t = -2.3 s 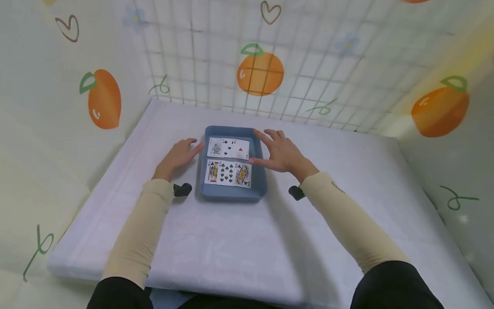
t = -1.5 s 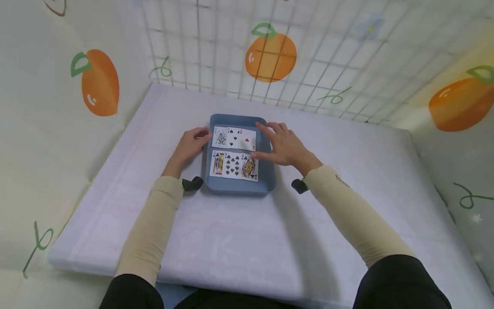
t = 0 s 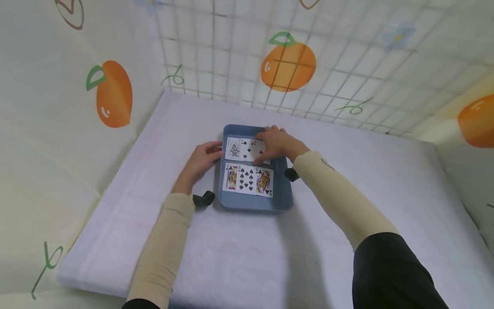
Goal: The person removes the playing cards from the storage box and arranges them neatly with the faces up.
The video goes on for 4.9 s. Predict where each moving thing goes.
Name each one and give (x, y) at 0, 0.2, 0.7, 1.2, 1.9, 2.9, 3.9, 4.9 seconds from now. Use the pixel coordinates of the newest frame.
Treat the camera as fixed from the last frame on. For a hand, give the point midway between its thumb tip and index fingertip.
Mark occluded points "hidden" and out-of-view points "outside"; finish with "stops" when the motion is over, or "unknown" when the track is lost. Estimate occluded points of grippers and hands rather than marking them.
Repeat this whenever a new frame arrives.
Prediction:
ace of hearts card: (262, 152) (262, 152) (261, 152) (265, 153) (269, 150) (285, 146) (307, 153) (302, 159)
right hand: (270, 151) (269, 151) (269, 152) (273, 152) (276, 149) (293, 148) (313, 156) (308, 162)

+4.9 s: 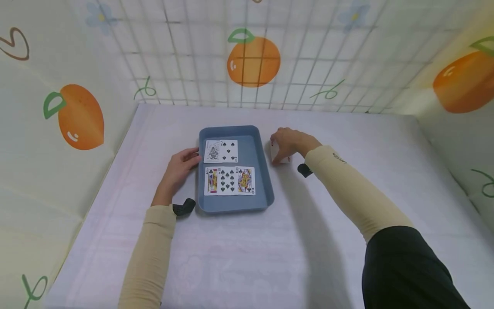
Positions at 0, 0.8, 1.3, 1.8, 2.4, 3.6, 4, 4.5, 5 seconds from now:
right hand: (287, 154) (284, 154) (285, 147) (278, 142) (267, 141) (244, 148) (241, 150) stops

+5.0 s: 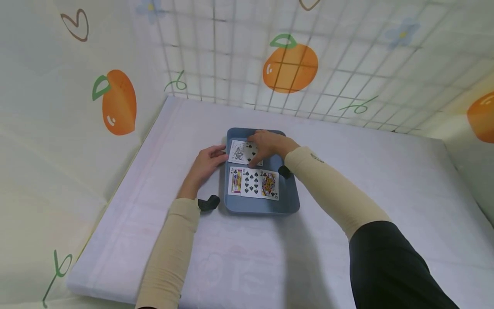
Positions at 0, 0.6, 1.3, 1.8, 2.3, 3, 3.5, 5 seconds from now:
five of spades card: (253, 154) (253, 154) (263, 152) (269, 151) (277, 150) (287, 151) (297, 152) (317, 160)
right hand: (264, 153) (263, 153) (272, 153) (279, 152) (286, 152) (299, 153) (309, 156) (332, 165)

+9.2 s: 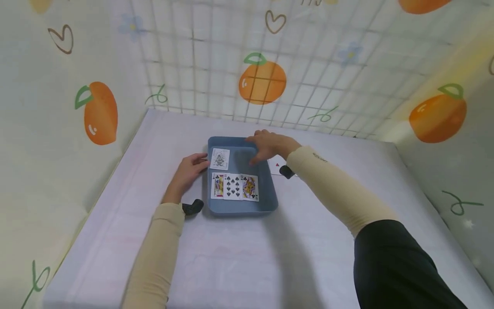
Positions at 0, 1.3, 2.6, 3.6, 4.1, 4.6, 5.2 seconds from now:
joker card: (220, 159) (220, 159) (219, 159) (224, 158) (237, 155) (250, 151) (266, 150)
right hand: (263, 152) (239, 156) (230, 159) (234, 157) (246, 155) (261, 153) (278, 153)

